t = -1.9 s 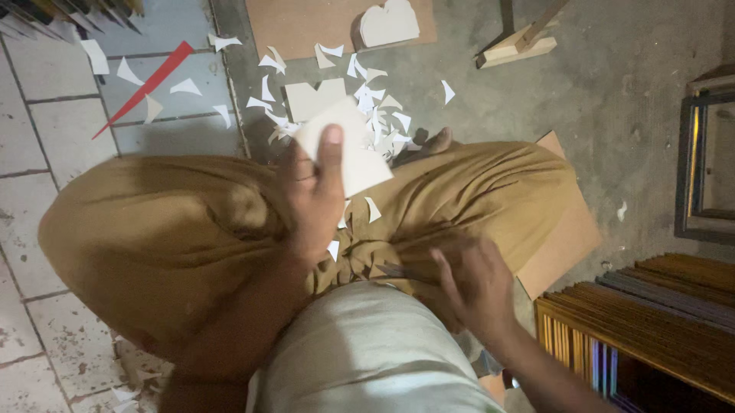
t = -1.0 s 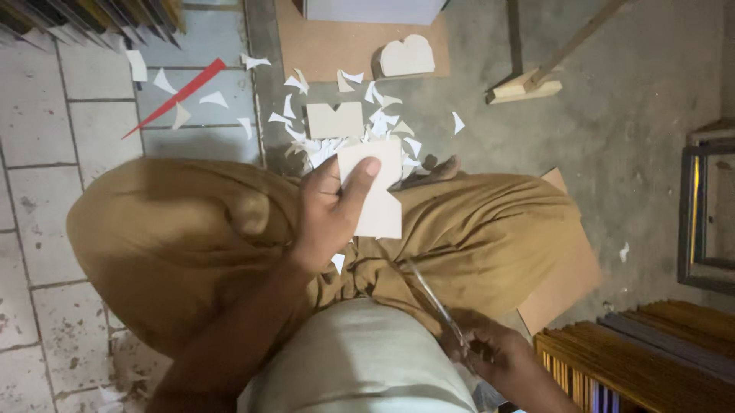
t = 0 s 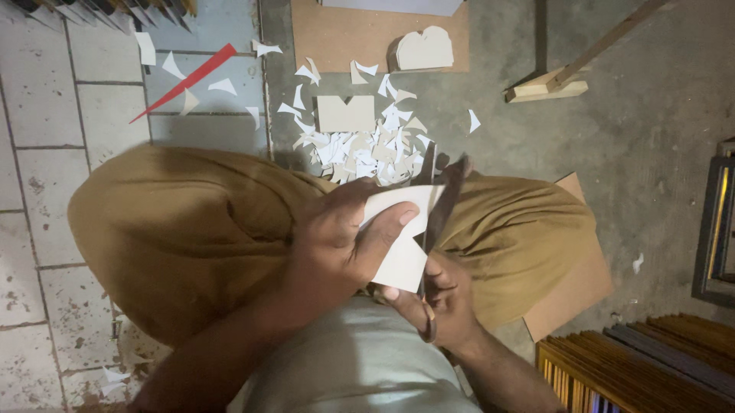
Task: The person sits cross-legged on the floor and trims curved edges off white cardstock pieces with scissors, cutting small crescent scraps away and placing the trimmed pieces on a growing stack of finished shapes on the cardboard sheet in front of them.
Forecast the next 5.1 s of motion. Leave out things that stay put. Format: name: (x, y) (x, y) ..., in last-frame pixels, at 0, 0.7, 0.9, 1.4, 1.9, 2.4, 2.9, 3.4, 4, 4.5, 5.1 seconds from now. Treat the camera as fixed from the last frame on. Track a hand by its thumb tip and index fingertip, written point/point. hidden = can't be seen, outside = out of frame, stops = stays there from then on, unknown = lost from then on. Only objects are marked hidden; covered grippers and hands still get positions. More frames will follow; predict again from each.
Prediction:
large metal scissors: (427, 244) (426, 262) (428, 264) (455, 231) (432, 256) (429, 251) (434, 256) (436, 272) (437, 314) (443, 310) (443, 310)
white notched cardstock piece: (397, 235) (375, 273) (371, 270) (397, 240) (388, 193) (390, 197) (390, 207) (394, 233) (346, 105) (394, 91) (425, 50)
left hand: (407, 216)/(406, 204) (404, 249)/(396, 250) (402, 249)/(400, 255) (409, 243)/(416, 237) (407, 204)/(412, 197) (416, 211)/(418, 202) (410, 220)/(419, 208) (405, 249)/(418, 237) (337, 108)/(348, 114) (388, 116)/(392, 113) (321, 112)/(316, 95)
right hand: (389, 293)/(388, 272) (416, 308)/(428, 294) (407, 298)/(421, 297) (421, 270)/(424, 264) (403, 310)/(403, 260) (397, 292)/(397, 257) (405, 303)/(420, 292) (420, 319)/(424, 299) (470, 343)/(471, 324) (425, 101)/(432, 93) (460, 51)/(480, 36)

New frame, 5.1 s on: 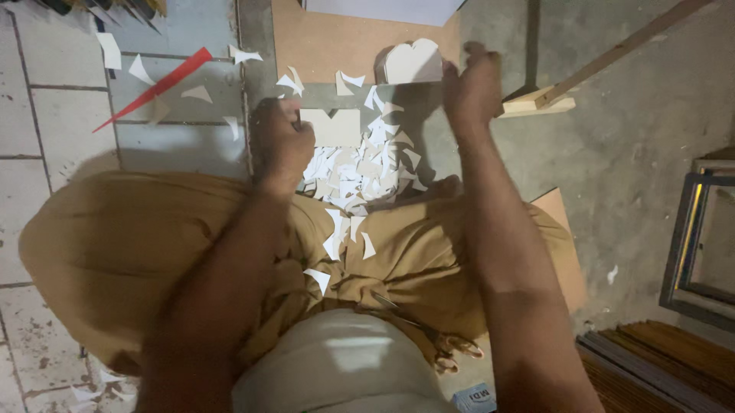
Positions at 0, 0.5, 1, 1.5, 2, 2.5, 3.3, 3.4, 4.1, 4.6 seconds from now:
white notched cardstock piece: (331, 127) (331, 127) (331, 127) (328, 130) (327, 131) (327, 137) (348, 193) (361, 203) (334, 236) (341, 310)
left hand: (304, 122)/(299, 105) (309, 130)/(295, 113) (310, 124)/(296, 104) (309, 131)/(294, 111) (306, 119)/(291, 97) (318, 120)/(311, 87) (341, 154)/(325, 120) (350, 167)/(357, 146) (349, 173)/(358, 158) (368, 222)/(380, 208)
right hand: (449, 63)/(470, 49) (339, 144)/(354, 130) (349, 140)/(360, 127) (346, 141)/(360, 118) (352, 117)/(362, 103) (358, 152)/(360, 89) (371, 174)/(383, 146) (377, 191)/(392, 164) (439, 361)/(443, 346) (440, 377)/(439, 357)

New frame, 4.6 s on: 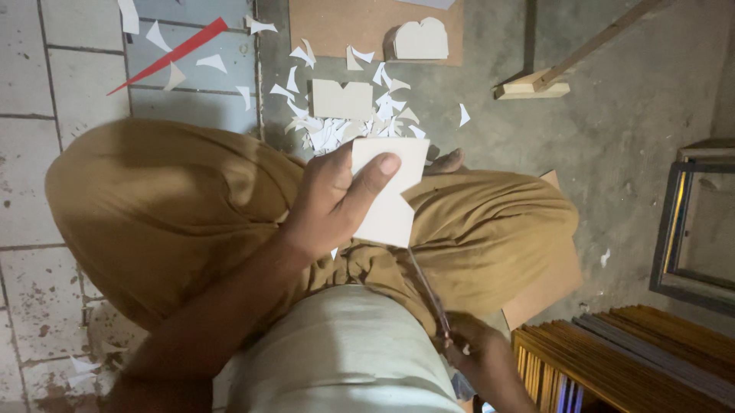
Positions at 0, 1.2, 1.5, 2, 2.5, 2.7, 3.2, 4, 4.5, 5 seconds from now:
large metal scissors: (439, 312) (422, 254) (430, 265) (424, 269) (416, 269) (414, 269) (449, 230) (425, 242) (432, 239) (424, 251)
white notched cardstock piece: (387, 190) (399, 244) (392, 266) (380, 274) (374, 284) (369, 277) (390, 233) (401, 188) (394, 187) (391, 208)
left hand: (390, 161)/(399, 153) (422, 222)/(427, 212) (421, 242)/(410, 255) (416, 257)/(412, 264) (407, 265)/(407, 273) (403, 261)/(401, 271) (403, 221)/(411, 220) (421, 205)/(422, 198) (422, 212)/(426, 200) (401, 235)/(412, 221)
right hand: (445, 346)/(443, 328) (405, 296)/(403, 268) (406, 296)/(414, 289) (411, 307)/(428, 304) (406, 315)/(410, 297) (399, 305)/(413, 300) (412, 266)/(419, 261) (398, 301)/(401, 253) (403, 285)/(400, 256) (413, 298)/(413, 274)

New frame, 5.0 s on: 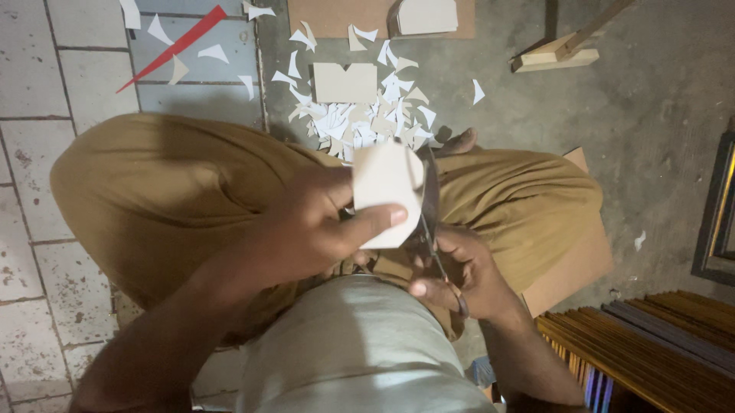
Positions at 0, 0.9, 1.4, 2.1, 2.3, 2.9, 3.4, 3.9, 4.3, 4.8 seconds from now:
large metal scissors: (430, 239) (436, 288) stops
white notched cardstock piece: (386, 196) (312, 66) (404, 75) (428, 13) stops
white notched cardstock piece: (346, 83) (346, 83) (346, 83) (346, 83) (346, 83) (346, 83) (346, 83) (344, 76) (345, 67) (355, 71)
left hand: (398, 224)/(411, 209) (317, 79)/(329, 78) (404, 92)/(409, 94) (318, 80)/(311, 69) (319, 85)/(309, 71) (321, 84)/(311, 68) (322, 88)/(309, 74) (326, 59)/(304, 35) (339, 67)/(335, 32) (353, 77)/(354, 48)
right hand: (418, 288)/(418, 263) (452, 320)/(458, 293) (442, 107)/(445, 91) (461, 15)/outside (387, 72)/(398, 64) (368, 100)/(375, 81) (366, 91)/(376, 69) (367, 71)/(367, 71) (353, 102)/(375, 46) (363, 102)/(376, 49)

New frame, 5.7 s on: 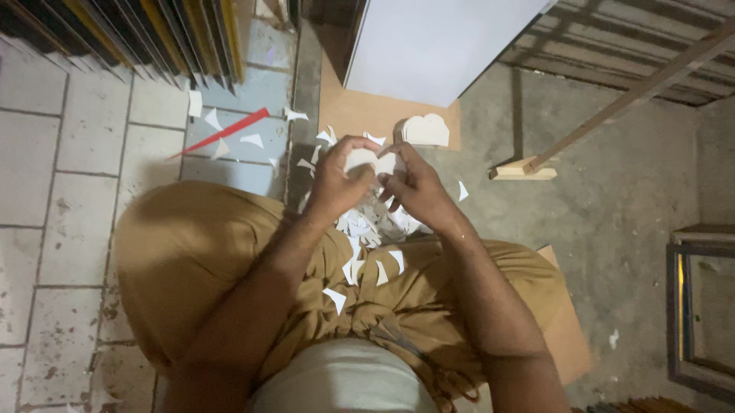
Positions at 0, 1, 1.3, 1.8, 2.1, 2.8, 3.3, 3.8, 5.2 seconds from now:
large metal scissors: (418, 354) (418, 354) (418, 354) (418, 354) (432, 369) (449, 353) (435, 285) (434, 284) (455, 291)
white notched cardstock piece: (372, 165) (370, 180) (369, 184) (375, 184) (381, 184) (402, 212) (418, 260) (409, 265) (400, 281)
left hand: (366, 169)/(371, 151) (372, 164)/(373, 157) (379, 168)/(381, 167) (377, 165)/(381, 160) (385, 166)/(390, 164) (405, 192)/(414, 188) (423, 237)/(417, 230) (422, 244)/(407, 237) (413, 260)/(418, 274)
right hand: (382, 180)/(381, 158) (387, 185)/(393, 140) (389, 188)/(395, 150) (423, 354)/(425, 339) (440, 389)/(448, 380) (430, 373)/(440, 370) (396, 339)/(387, 288) (396, 317)/(396, 298) (429, 340)/(426, 312)

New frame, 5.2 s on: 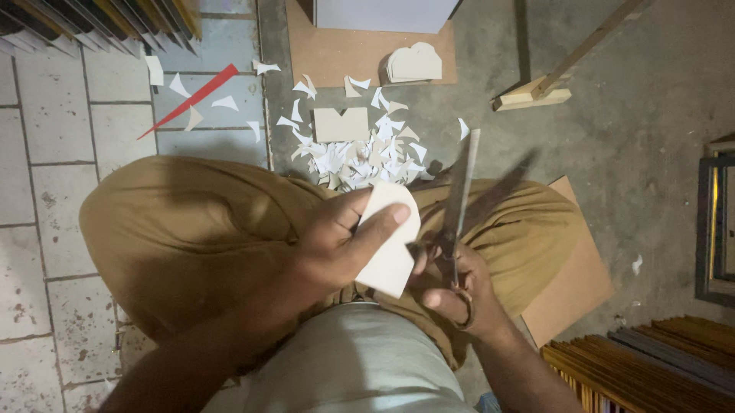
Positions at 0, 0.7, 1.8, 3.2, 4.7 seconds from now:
large metal scissors: (448, 243) (456, 226) (437, 242) (439, 313) (433, 317)
white notched cardstock piece: (388, 239) (380, 194) (393, 198) (338, 98) (416, 64)
left hand: (399, 215)/(407, 229) (392, 207)/(400, 197) (410, 207)/(416, 194) (340, 108)/(344, 112) (331, 127)/(309, 114)
right hand: (426, 295)/(422, 267) (433, 271)/(426, 252) (413, 285)/(408, 257) (455, 339)/(455, 331) (349, 128)/(357, 127)

